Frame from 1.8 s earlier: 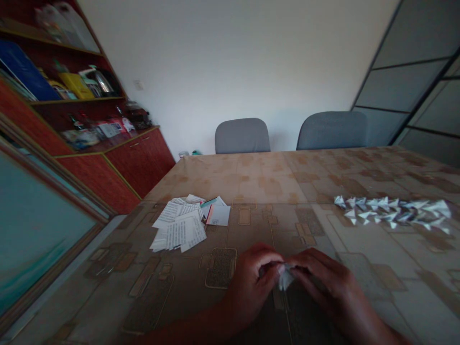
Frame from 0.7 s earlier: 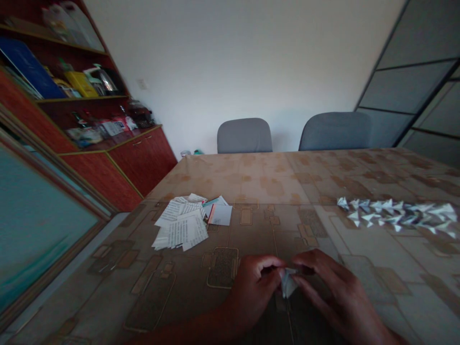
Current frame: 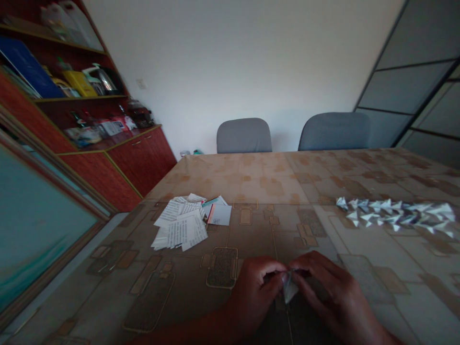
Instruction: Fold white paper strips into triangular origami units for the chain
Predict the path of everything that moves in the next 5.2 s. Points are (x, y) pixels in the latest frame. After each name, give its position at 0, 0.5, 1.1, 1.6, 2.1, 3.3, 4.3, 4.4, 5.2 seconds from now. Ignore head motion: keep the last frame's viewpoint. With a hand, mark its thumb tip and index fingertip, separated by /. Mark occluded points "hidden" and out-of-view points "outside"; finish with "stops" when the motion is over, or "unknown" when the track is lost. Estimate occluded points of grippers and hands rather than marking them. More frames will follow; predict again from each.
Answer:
small folded white paper piece: (289, 287) (289, 286) (282, 273) (285, 277) (283, 275) (286, 277) (282, 271) (282, 273) (285, 275)
left hand: (286, 274)/(293, 291) (285, 274)/(292, 288) (282, 266)/(287, 262) (280, 270)/(282, 265) (280, 266)/(279, 266) (281, 272)/(287, 274) (281, 264)/(279, 266) (282, 266)/(280, 267) (285, 267)/(283, 266)
right hand: (299, 278)/(289, 274) (296, 273)/(292, 280) (288, 270)/(289, 278) (290, 267)/(290, 277) (291, 270)/(288, 275) (295, 274)/(291, 276) (289, 267)/(286, 269) stops

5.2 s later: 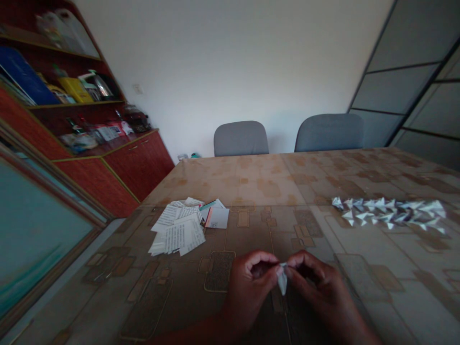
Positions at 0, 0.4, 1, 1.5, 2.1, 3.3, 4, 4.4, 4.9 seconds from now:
small folded white paper piece: (282, 277) (280, 278) (281, 281) (277, 270) (281, 271) (278, 266) (285, 268) (283, 270) (283, 274)
left hand: (282, 269)/(281, 268) (280, 274)/(281, 268) (282, 277)/(281, 269) (278, 268)/(273, 258) (280, 267)/(281, 263) (277, 262)/(273, 259) (285, 265)/(276, 268) (283, 268)/(279, 275) (284, 274)/(277, 280)
right hand: (285, 268)/(286, 279) (285, 273)/(285, 280) (286, 274)/(287, 286) (288, 263)/(289, 269) (281, 270)/(286, 282) (280, 270)/(287, 287) (290, 259)/(295, 272) (290, 265)/(287, 263) (288, 264)/(289, 276)

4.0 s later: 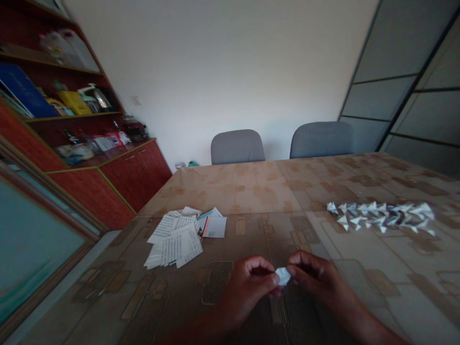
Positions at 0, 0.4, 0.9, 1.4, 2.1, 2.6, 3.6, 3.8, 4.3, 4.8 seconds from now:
small folded white paper piece: (282, 276) (280, 279) (281, 283) (281, 283) (283, 277) (285, 280) (282, 279) (280, 276) (279, 271) (276, 269)
left hand: (283, 273)/(275, 277) (280, 276)/(277, 284) (281, 282)/(275, 290) (281, 281)/(274, 289) (282, 284)/(278, 291) (284, 288)/(282, 293) (284, 285)/(281, 294) (279, 279)/(277, 291) (272, 269)/(276, 267) (272, 266)/(270, 255)
right hand: (287, 267)/(293, 280) (287, 273)/(285, 271) (285, 272)/(287, 284) (286, 264)/(291, 281) (288, 263)/(294, 280) (286, 267)/(292, 282) (284, 272)/(287, 284) (288, 264)/(294, 282) (288, 265)/(286, 270) (283, 273)/(280, 276)

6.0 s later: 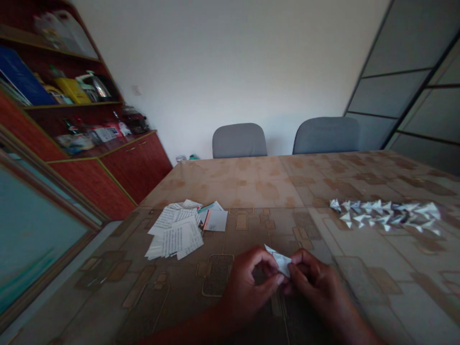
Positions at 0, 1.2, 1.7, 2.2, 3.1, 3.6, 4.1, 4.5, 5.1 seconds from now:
small folded white paper piece: (281, 262) (278, 265) (277, 267) (278, 269) (278, 273) (284, 277) (277, 270) stops
left hand: (280, 277)/(279, 276) (276, 266)/(278, 258) (276, 266)/(279, 260) (277, 264)/(280, 264) (276, 265)/(281, 265) (283, 279)/(283, 272) (271, 271)/(278, 269) (274, 278)/(281, 268) (275, 287)/(276, 254)
right hand: (284, 264)/(289, 276) (286, 277)/(279, 269) (287, 276)/(280, 278) (287, 281)/(279, 278) (287, 278)/(283, 283) (292, 269)/(288, 275) (288, 280)/(283, 275) (287, 274)/(283, 284) (292, 276)/(284, 284)

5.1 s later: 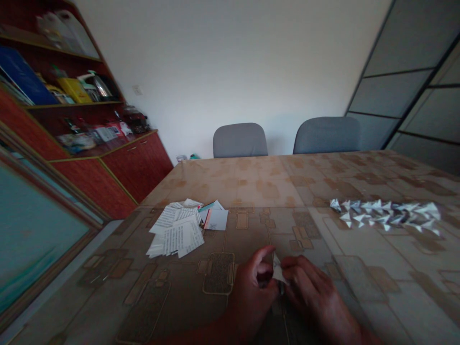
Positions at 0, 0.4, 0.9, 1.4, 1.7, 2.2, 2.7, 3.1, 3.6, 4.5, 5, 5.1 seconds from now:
small folded white paper piece: (277, 271) (280, 273) (280, 277) (278, 277) (277, 278) (275, 276) (279, 281) (276, 272) (279, 281) (277, 276) (280, 281) (281, 282)
left hand: (275, 285)/(276, 253) (282, 288)/(278, 254) (280, 275)/(279, 257) (288, 295)/(284, 262) (280, 289)/(284, 260) (278, 294)/(284, 260) (281, 281)/(284, 274) (275, 264)/(275, 265) (278, 278)/(280, 278) (279, 268)/(278, 272) (279, 271)/(282, 281) (281, 276)/(285, 283)
right hand: (291, 274)/(283, 282) (291, 275)/(285, 284) (288, 275)/(278, 273) (287, 280)/(283, 283) (293, 283)/(282, 281) (287, 286)/(276, 282) (290, 281)/(281, 284) (287, 271)/(285, 275) (287, 281)/(283, 283) (288, 272)/(286, 277) (283, 273)/(286, 280) (283, 272)/(286, 277)

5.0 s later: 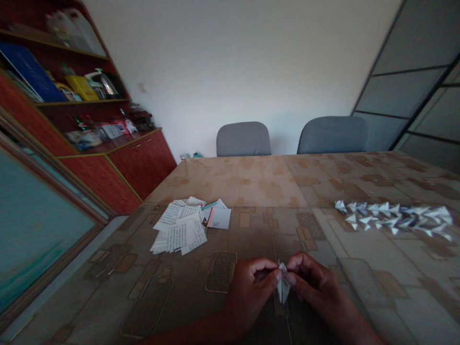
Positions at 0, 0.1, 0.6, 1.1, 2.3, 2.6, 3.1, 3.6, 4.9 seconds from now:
left hand: (282, 272)/(286, 282) (284, 277)/(288, 283) (282, 267)/(286, 279) (283, 274)/(286, 285) (286, 285)/(286, 283) (285, 286)/(284, 287) (282, 286)/(277, 269) (287, 276)/(283, 281) (280, 287)/(281, 295)
right hand: (288, 273)/(290, 281) (287, 273)/(289, 278) (289, 272)/(287, 276) (287, 276)/(287, 279) (286, 275)/(289, 283) (286, 274)/(291, 286) (282, 283)/(286, 281) (284, 270)/(289, 278) (285, 267)/(289, 279)

